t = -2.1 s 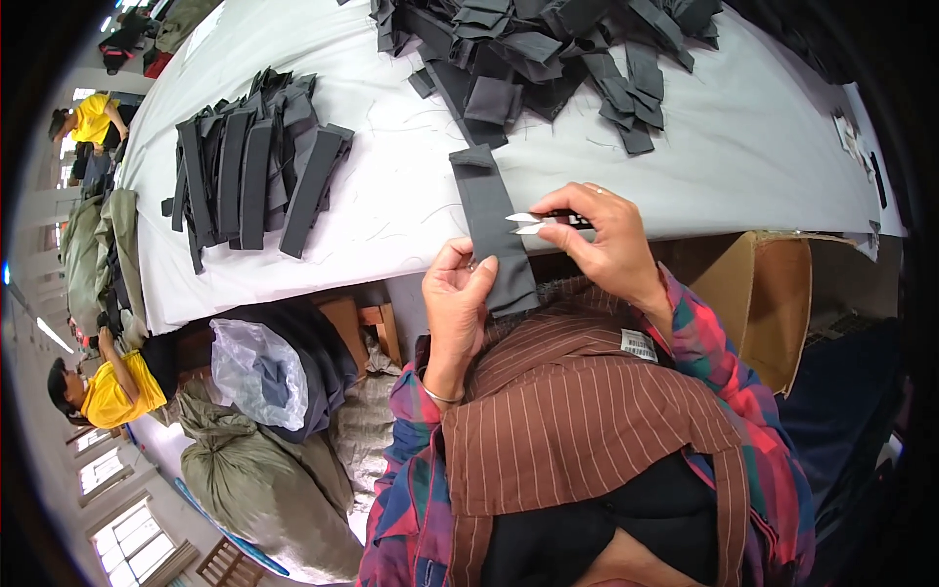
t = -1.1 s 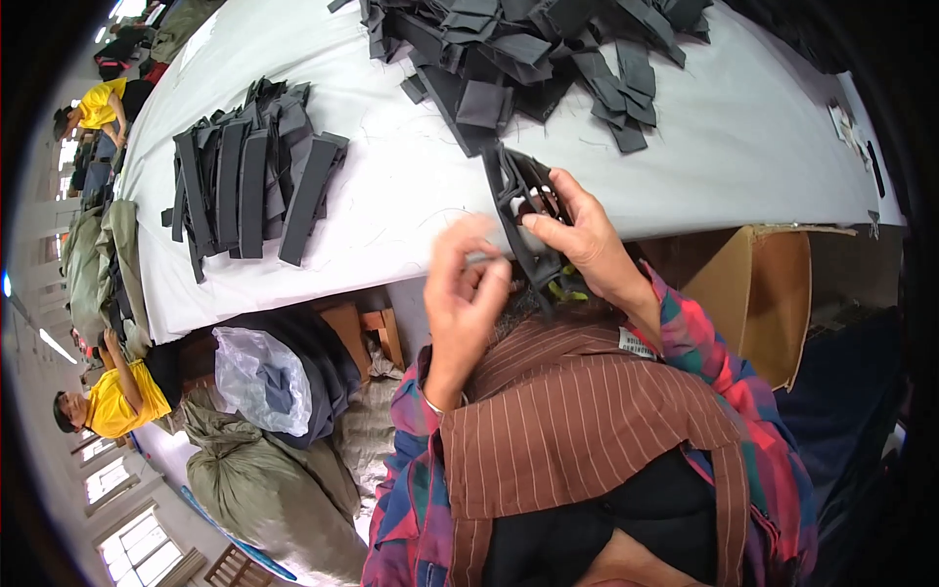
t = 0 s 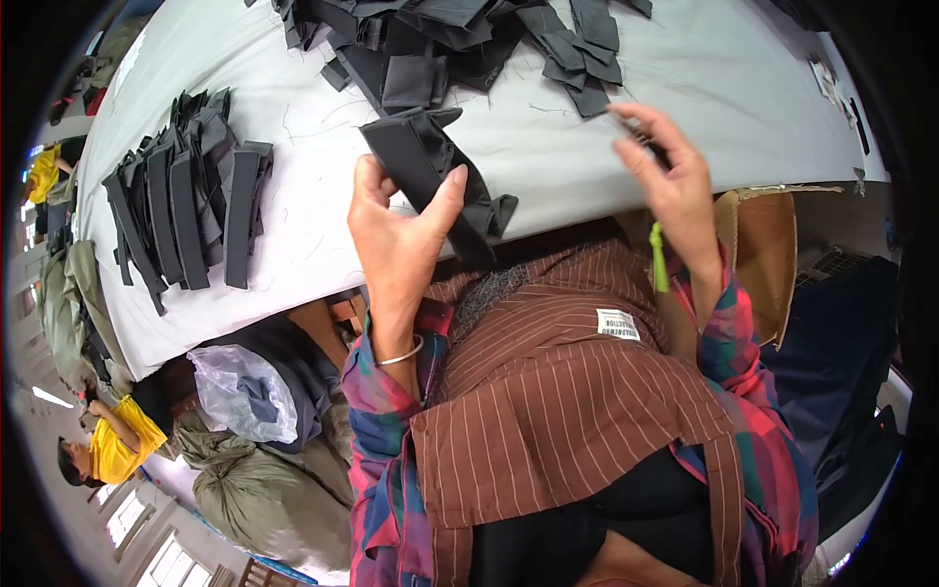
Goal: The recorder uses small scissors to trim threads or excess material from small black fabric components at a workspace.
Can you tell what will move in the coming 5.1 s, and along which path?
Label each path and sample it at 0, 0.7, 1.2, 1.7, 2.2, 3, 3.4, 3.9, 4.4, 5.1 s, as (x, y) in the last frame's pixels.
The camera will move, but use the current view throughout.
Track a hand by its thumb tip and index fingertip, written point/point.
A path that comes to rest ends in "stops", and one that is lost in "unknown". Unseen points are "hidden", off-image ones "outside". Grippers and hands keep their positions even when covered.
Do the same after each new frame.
small black thread snips: (643, 139) (526, 210) (526, 218) (522, 219) (512, 219) (505, 225) (544, 210) (541, 169) (550, 153) (592, 137)
dark grey fabric strip: (437, 179) (470, 203) (472, 205) (472, 207) (473, 209) (472, 213) (373, 272) (151, 196) (186, 198) (234, 202)
left hand: (456, 170)/(418, 158) (468, 185)/(447, 159) (473, 188)/(451, 161) (471, 189)/(452, 162) (470, 193)/(451, 166) (472, 194)/(452, 169) (362, 260)/(366, 220) (172, 194)/(140, 177) (287, 45)/(279, 25) (345, 3)/(375, 10)
right hand: (618, 141)/(616, 109) (537, 215)/(537, 200) (541, 213)/(534, 207) (542, 220)/(529, 210) (523, 212)/(509, 203) (522, 215)/(510, 214) (554, 203)/(535, 203) (547, 172)/(535, 169) (548, 158)/(539, 150) (578, 148)/(569, 130)

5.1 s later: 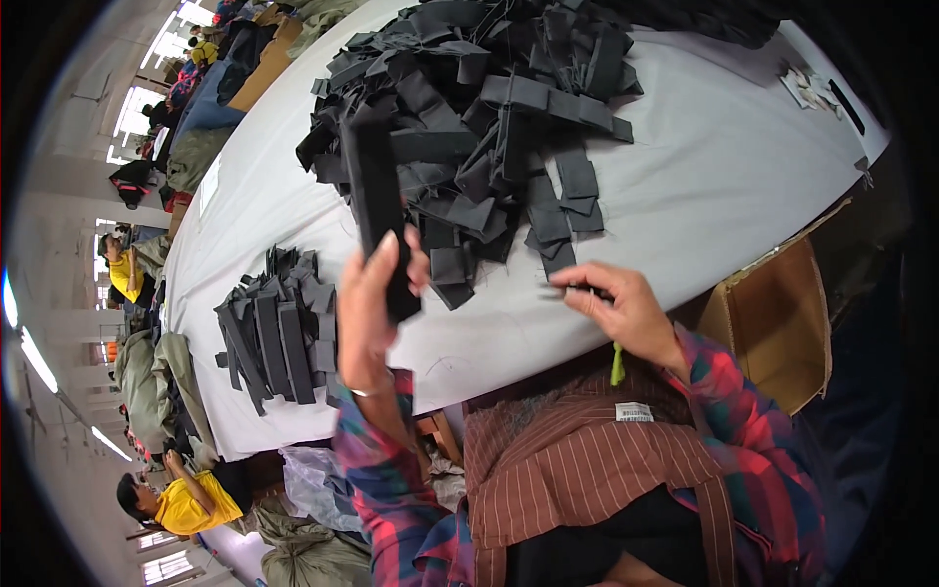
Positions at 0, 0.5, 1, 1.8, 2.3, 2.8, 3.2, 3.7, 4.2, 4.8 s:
small black thread snips: (575, 289) (484, 242) (464, 246) (521, 280) (511, 385) (478, 357) (479, 351) (488, 346) (497, 346) (481, 365)
dark grey fabric strip: (379, 213) (455, 335) (465, 340) (433, 351) (420, 344) (441, 353) (447, 352) (447, 349) (450, 348) (465, 341)
left hand: (389, 234)/(410, 227) (434, 353)/(484, 351) (447, 360)/(496, 356) (348, 410)/(400, 353) (459, 379)/(460, 356) (465, 389)/(473, 374) (467, 398)/(482, 367) (474, 388)/(477, 368) (479, 389)/(481, 367) (499, 386)/(496, 364)
right hand: (565, 302)/(558, 287) (495, 246)/(480, 228) (473, 246)/(466, 239) (497, 304)/(502, 306) (490, 402)/(491, 394) (487, 360)/(475, 350) (493, 351)/(485, 342) (493, 351)/(486, 340) (495, 351)/(490, 340) (483, 368)/(487, 358)

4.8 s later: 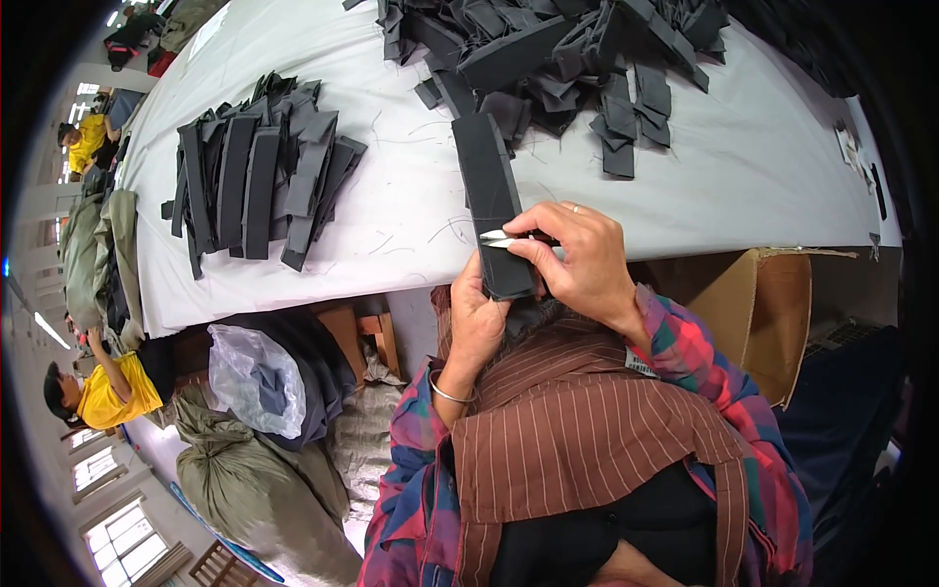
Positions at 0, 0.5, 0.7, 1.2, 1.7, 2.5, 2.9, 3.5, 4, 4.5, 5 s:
small black thread snips: (514, 238) (522, 293) (541, 292) (560, 200) (554, 186) (544, 261) (546, 273) (535, 252) (528, 252) (571, 197) (564, 212)
dark grey fabric strip: (491, 208) (476, 207) (470, 207) (498, 241) (501, 254) (500, 270) (502, 279) (505, 279) (510, 275) (514, 273) (519, 272)
left hand: (520, 272)/(519, 246) (501, 264)/(494, 238) (497, 264)/(488, 239) (502, 279)/(498, 261) (503, 283)/(510, 255) (498, 290)/(506, 259) (500, 297)/(514, 269) (509, 294)/(514, 273) (513, 298)/(516, 274) (510, 309)/(515, 287) (514, 312)/(514, 288)
right hand: (515, 241)/(523, 231) (528, 294)/(523, 288) (535, 323)/(518, 304) (531, 224)/(539, 225) (528, 198)/(532, 192) (552, 269)/(547, 251) (554, 283)/(546, 265) (539, 262)/(539, 243) (540, 254)/(537, 240) (565, 202)/(564, 187) (561, 212)/(555, 208)

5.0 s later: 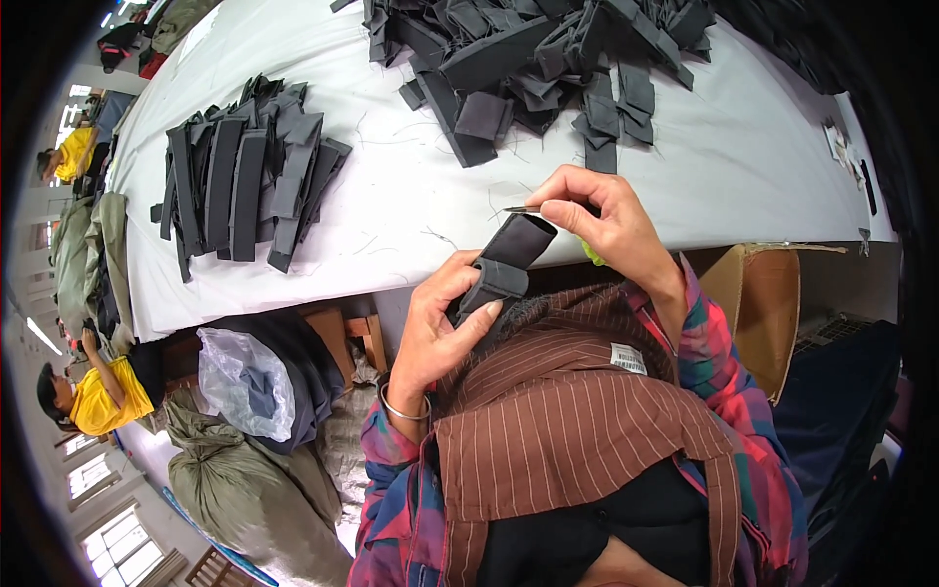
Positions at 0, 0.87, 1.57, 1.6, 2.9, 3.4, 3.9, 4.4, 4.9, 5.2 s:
small black thread snips: (546, 210) (504, 299) (533, 333) (535, 332) (495, 320) (535, 331) (516, 255) (539, 245) (528, 273) (554, 269)
dark grey fabric strip: (502, 270) (448, 230) (449, 253) (449, 254) (466, 261) (459, 250) (459, 221) (435, 222) stops
left hand: (497, 309)/(497, 286) (475, 280)/(454, 236) (451, 247)/(446, 236) (451, 246)/(446, 236) (465, 251)/(459, 235) (469, 246)/(446, 214) (480, 279)/(467, 229) (481, 263)/(460, 229) (482, 263)/(462, 233) (474, 263)/(456, 232)
right hand: (543, 210)/(537, 206) (522, 297)/(488, 275) (538, 322)/(521, 318) (538, 324)/(521, 319) (504, 327)/(500, 309) (540, 320)/(509, 312) (498, 274)/(503, 265) (527, 259)/(526, 236) (534, 282)/(536, 268) (549, 276)/(552, 266)

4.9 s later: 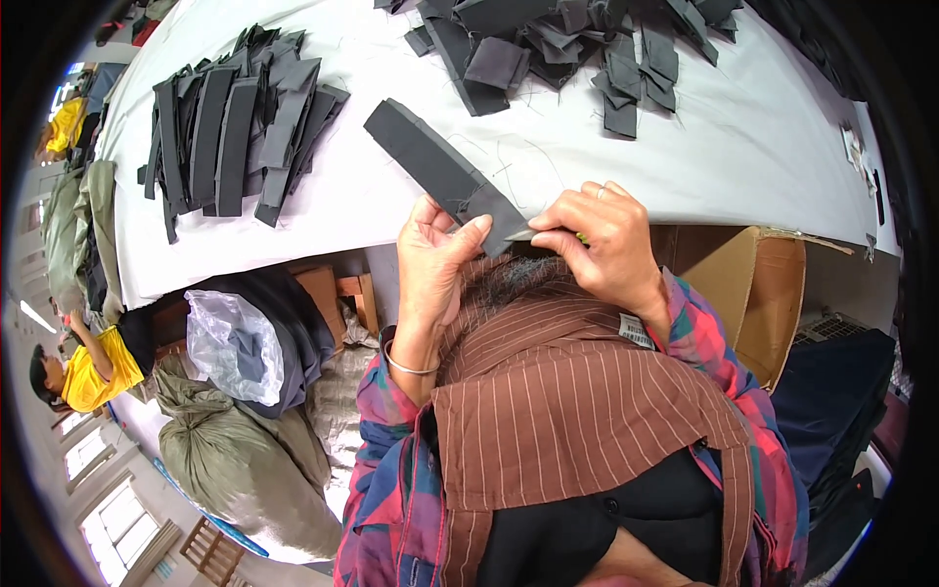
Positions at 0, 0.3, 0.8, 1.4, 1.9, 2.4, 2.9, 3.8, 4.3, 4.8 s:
small black thread snips: (537, 233) (565, 231) (553, 226) (570, 260) (567, 186) (538, 173) (526, 175) (560, 175) (544, 177) (536, 155)
dark grey fabric strip: (445, 173) (439, 174) (448, 177) (469, 197) (510, 262) (510, 254) (512, 254) (502, 255) (502, 257) (526, 252)
left hand: (487, 219)/(466, 186) (479, 219)/(459, 185) (484, 221)/(465, 183) (501, 240)/(456, 181) (520, 219)/(525, 181) (502, 196)/(507, 187) (505, 195)/(514, 187) (490, 195)/(498, 185) (491, 196)/(499, 183) (481, 168)/(499, 151)
right hand: (543, 243)/(546, 228) (559, 238)/(562, 227) (552, 233)/(560, 220) (566, 247)/(541, 233) (535, 198)/(536, 195) (556, 177)/(545, 156) (549, 177)/(537, 163) (576, 181)/(573, 164) (562, 181)/(561, 169) (527, 162)/(522, 153)

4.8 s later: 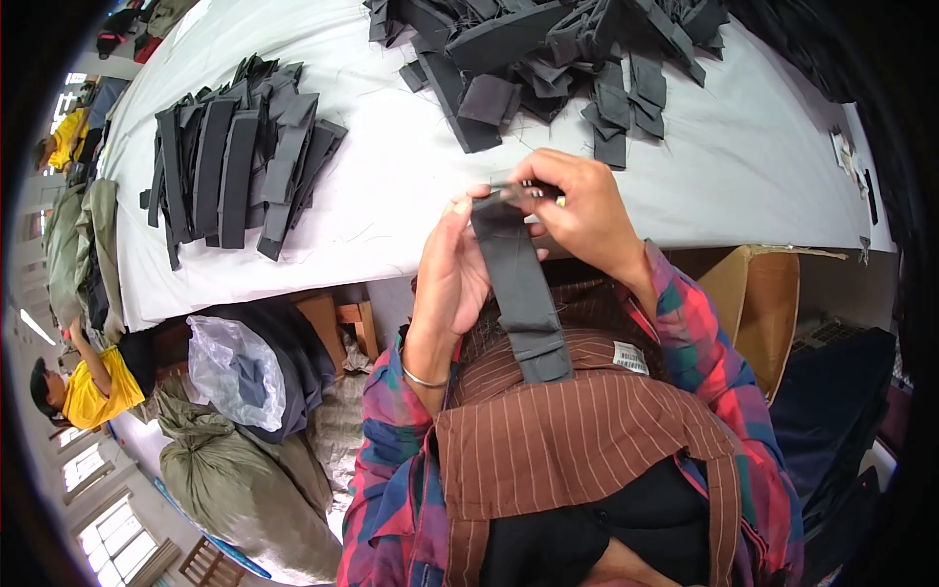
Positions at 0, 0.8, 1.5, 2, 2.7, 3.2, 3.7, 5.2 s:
small black thread snips: (528, 191) (537, 226) (496, 256) (549, 217) (495, 259) (540, 215) hidden (584, 273)
dark grey fabric strip: (519, 286) (506, 279) (505, 282) (513, 289) (511, 299) (525, 300) (522, 312) (521, 313)
left hand: (475, 206)/(492, 188) (463, 206)/(479, 199) (465, 204)/(464, 211) (472, 217)/(481, 201) (464, 222)/(475, 240) (501, 241)/(506, 232) (499, 292)/(486, 294) (520, 314)/(505, 288)
right hand: (520, 199)/(515, 190) (538, 246)/(540, 229) (511, 263)/(511, 249) (528, 231)/(522, 204) (508, 268)/(509, 250) (520, 232)/(517, 206) (542, 330)/(550, 322) (551, 283)/(560, 267)

